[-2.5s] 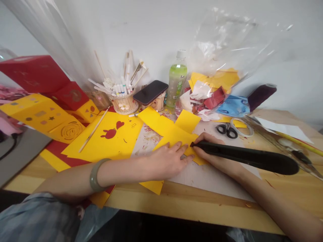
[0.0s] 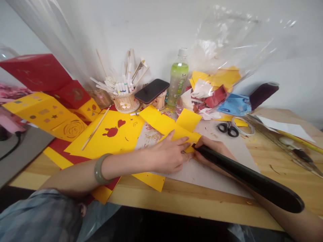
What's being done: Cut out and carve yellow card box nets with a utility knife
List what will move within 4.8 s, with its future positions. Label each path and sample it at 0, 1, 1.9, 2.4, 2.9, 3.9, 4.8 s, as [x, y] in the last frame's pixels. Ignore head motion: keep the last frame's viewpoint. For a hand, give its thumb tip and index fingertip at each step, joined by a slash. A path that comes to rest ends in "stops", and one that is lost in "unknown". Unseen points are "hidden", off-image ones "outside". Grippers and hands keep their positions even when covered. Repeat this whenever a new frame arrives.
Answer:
black utility knife: [245, 175] [249, 155] [246, 154] [246, 158] [239, 175] [231, 189] [245, 182]
right hand: [197, 153]/[200, 154] [199, 149]/[198, 147] [200, 149]/[199, 146] [200, 149]/[199, 147] [198, 152]/[198, 149] [198, 155]/[199, 157] [197, 153]/[197, 153]

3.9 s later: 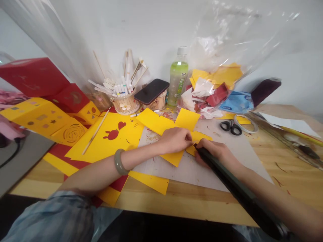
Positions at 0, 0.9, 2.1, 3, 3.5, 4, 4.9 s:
black utility knife: [237, 190] [252, 182] [260, 159] [256, 156] [257, 155] [256, 161] [258, 164]
left hand: [191, 141]/[190, 142] [191, 142]/[190, 142] [189, 145]/[190, 144] [186, 140]/[190, 140] [188, 146]/[192, 145] [188, 146]/[189, 148] [188, 149]/[188, 148]
right hand: [201, 155]/[203, 158] [200, 154]/[201, 153] [204, 152]/[203, 149] [202, 147]/[202, 144] [203, 149]/[203, 147] [203, 151]/[201, 148] [203, 153]/[201, 150]

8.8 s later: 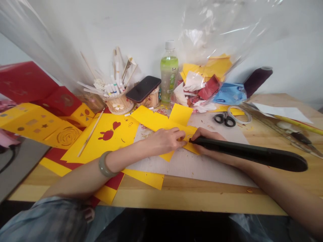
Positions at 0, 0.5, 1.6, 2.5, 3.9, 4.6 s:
black utility knife: [248, 152] [250, 151] [250, 152] [250, 149] [244, 150] [243, 147]
left hand: [185, 144]/[182, 142] [184, 144]/[182, 142] [184, 144]/[183, 143] [181, 143]/[184, 142] [181, 141]/[180, 139] [179, 140]/[182, 138]

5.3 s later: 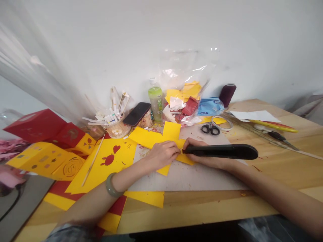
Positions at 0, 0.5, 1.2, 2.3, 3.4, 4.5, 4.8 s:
black utility knife: [221, 151] [223, 147] [230, 129] [263, 168] [244, 139] [213, 162] [214, 161]
cross-shaped yellow card box net: [165, 142] [166, 145] [168, 144] [183, 136] [175, 133] [180, 140] [180, 140]
left hand: [177, 152]/[178, 154] [165, 142]/[168, 143] [159, 128]/[163, 127] [185, 164]/[187, 155] [170, 155]/[177, 154] [173, 163]/[182, 165] [174, 162]/[182, 164]
right hand: [189, 155]/[186, 153] [189, 152]/[187, 150] [194, 135]/[195, 134] [207, 148]/[211, 148] [192, 140]/[193, 139] [185, 152]/[187, 150] [184, 151]/[186, 150]

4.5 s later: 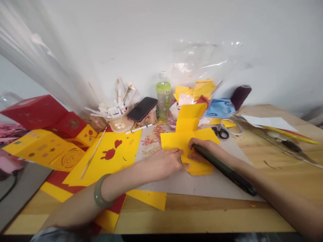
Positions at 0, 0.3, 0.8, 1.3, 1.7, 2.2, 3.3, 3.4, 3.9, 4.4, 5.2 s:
black utility knife: [222, 167] [224, 166] [221, 164] [218, 163] [256, 131] [235, 141] [237, 146] [234, 146] [232, 131] [223, 156] [215, 172]
cross-shaped yellow card box net: [187, 141] [187, 140] [187, 140] [187, 140] [191, 140] [190, 136] [193, 134] [193, 134] [191, 133] [192, 134] [194, 134]
left hand: [178, 164]/[187, 167] [179, 163]/[187, 166] [178, 163]/[188, 165] [178, 163]/[188, 166] [175, 160]/[188, 166] [185, 163]/[183, 153] [179, 157]/[184, 146] [182, 159]/[183, 144] [179, 162]/[182, 144] stops
right hand: [191, 153]/[193, 152] [191, 153]/[192, 152] [191, 153]/[192, 151] [191, 150]/[193, 148] [203, 136]/[201, 137] [195, 148]/[194, 147] [192, 148]/[191, 147] [192, 150]/[190, 149] [195, 142]/[194, 144] [186, 152]/[186, 150] [183, 156]/[184, 153]

